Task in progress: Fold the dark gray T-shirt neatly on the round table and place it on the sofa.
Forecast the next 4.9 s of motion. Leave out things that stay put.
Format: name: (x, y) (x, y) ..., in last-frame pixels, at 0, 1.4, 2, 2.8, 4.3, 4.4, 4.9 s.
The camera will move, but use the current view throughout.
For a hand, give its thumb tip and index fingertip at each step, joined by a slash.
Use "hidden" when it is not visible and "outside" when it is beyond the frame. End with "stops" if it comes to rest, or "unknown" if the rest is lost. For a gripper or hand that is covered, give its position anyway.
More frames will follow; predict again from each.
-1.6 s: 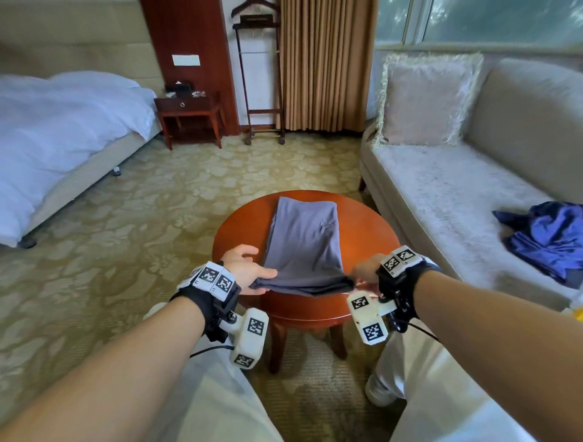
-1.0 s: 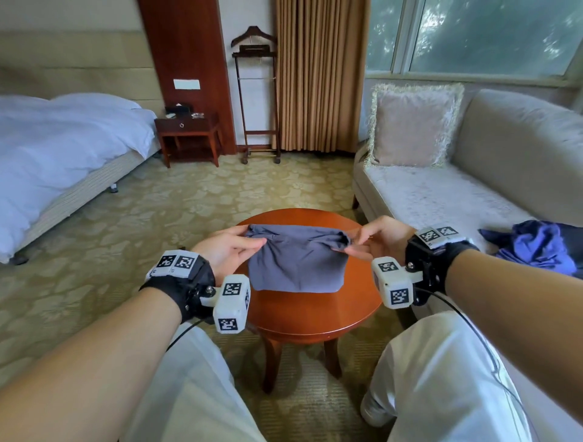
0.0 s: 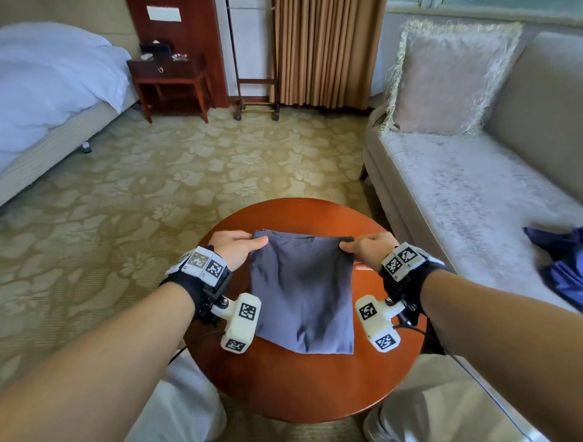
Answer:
dark gray T-shirt: (303, 290) (301, 295) (299, 305) (295, 299) (310, 331) (310, 327) (314, 317)
left hand: (267, 237)/(260, 239) (281, 308)/(265, 318) (268, 319)/(232, 339) (260, 269)/(252, 259) (274, 339)/(253, 302) (268, 342)/(269, 311) (269, 338)/(273, 317)
right hand: (340, 247)/(344, 253) (332, 321)/(347, 333) (347, 336)/(352, 343) (328, 261)/(338, 262) (353, 352)/(363, 367) (356, 348)/(363, 358) (360, 323)/(354, 311)

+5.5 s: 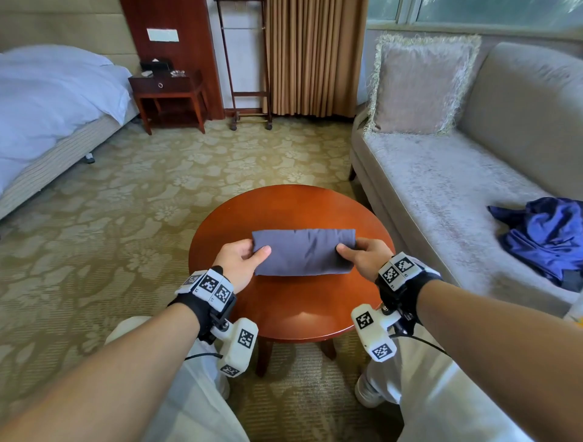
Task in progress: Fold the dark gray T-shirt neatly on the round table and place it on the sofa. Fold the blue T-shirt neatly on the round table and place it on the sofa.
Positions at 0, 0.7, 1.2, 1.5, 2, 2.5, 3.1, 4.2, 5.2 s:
dark gray T-shirt: (303, 252) (302, 272) (308, 285) (314, 294) (351, 271) (501, 279) outside outside outside
left hand: (268, 248)/(268, 247) (271, 252)/(259, 269) (293, 272)/(274, 268) (295, 286)/(279, 278) (332, 277)/(325, 266) (490, 220)/(465, 240) outside (573, 226)/(555, 239) (536, 249)/(531, 240)
right hand: (338, 244)/(339, 246) (342, 254)/(346, 261) (330, 267)/(340, 270) (339, 271)/(346, 270) (387, 255)/(374, 234) (579, 274)/(582, 268) outside outside (554, 250)/(567, 252)

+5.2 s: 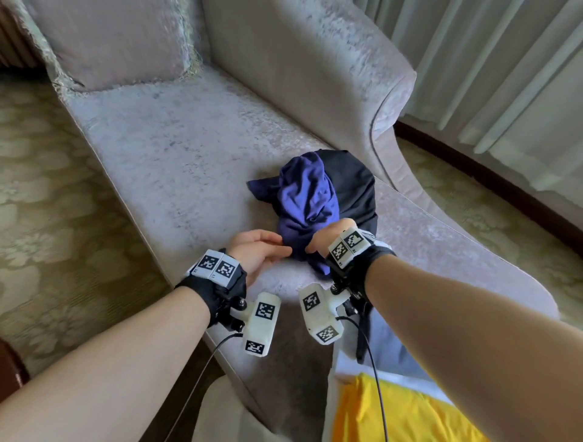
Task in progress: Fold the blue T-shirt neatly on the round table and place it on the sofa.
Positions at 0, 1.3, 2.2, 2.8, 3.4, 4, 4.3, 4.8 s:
blue printed T-shirt: (305, 205) outside hidden hidden hidden hidden hidden hidden

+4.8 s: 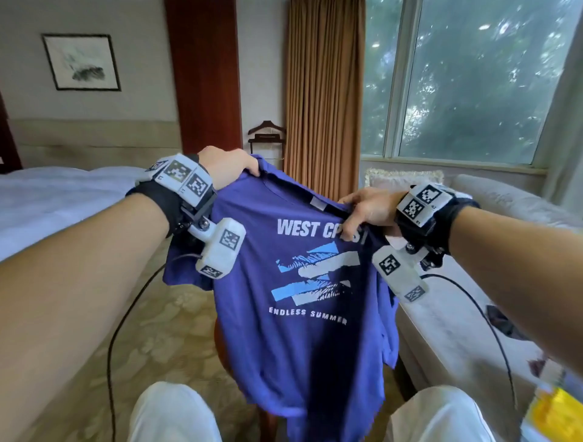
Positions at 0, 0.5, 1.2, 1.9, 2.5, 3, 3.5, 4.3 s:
blue printed T-shirt: (301, 296) (291, 327) (296, 337) (293, 348) (292, 352) (296, 346) (295, 344) (299, 343)
left hand: (260, 165)/(246, 175) (255, 232)/(235, 234) (261, 271)/(242, 282) (273, 290)/(249, 286) (338, 326)/(338, 316) (354, 326)/(350, 312) (353, 338)/(356, 313) (341, 286)/(350, 304)
right hand: (344, 247)/(333, 235) (358, 255)/(353, 251) (329, 272)/(335, 276) (330, 282)/(340, 293) (356, 324)/(360, 323) (378, 318)/(386, 324) (382, 333)/(387, 331) (346, 305)/(357, 289)

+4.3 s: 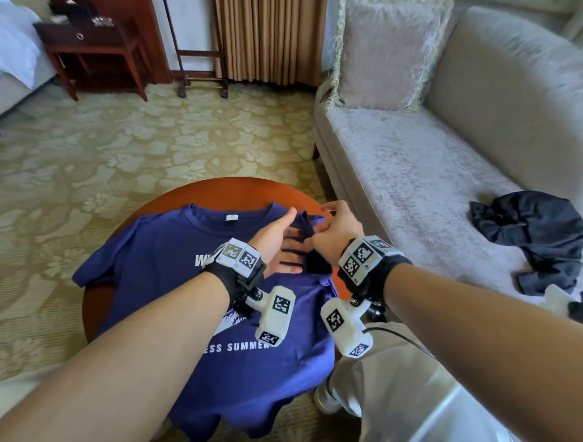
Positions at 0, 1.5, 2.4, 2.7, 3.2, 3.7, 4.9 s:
blue printed T-shirt: (228, 310) (230, 306) (215, 313) (218, 307) (211, 311) (210, 307) (229, 300)
left hand: (295, 210)/(309, 237) (115, 266)/(112, 258) (102, 270)/(117, 279) (100, 266)/(108, 270) (82, 249)/(65, 243) (160, 247)/(158, 237) (160, 238)/(144, 234)
right hand: (304, 242)/(322, 213) (172, 283)/(207, 234) (124, 310)/(153, 249) (130, 303)/(150, 243) (151, 278)/(183, 233) (198, 231)/(233, 218) (298, 219)/(309, 212)

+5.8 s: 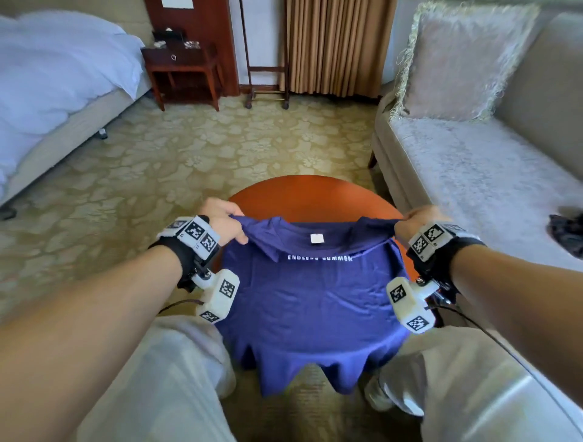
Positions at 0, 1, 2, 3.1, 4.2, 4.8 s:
blue printed T-shirt: (314, 292) (316, 314) (312, 300) (309, 282) (309, 288) (310, 297)
left hand: (245, 243)/(244, 227) (252, 278)/(262, 268) (240, 246)/(231, 249) (250, 206)/(241, 201) (241, 277)/(213, 282) (207, 320)/(200, 318)
right hand: (402, 233)/(401, 235) (376, 289)/(382, 279) (389, 259)/(404, 260) (367, 213)/(372, 212) (397, 330)/(404, 311) (431, 343)/(438, 352)

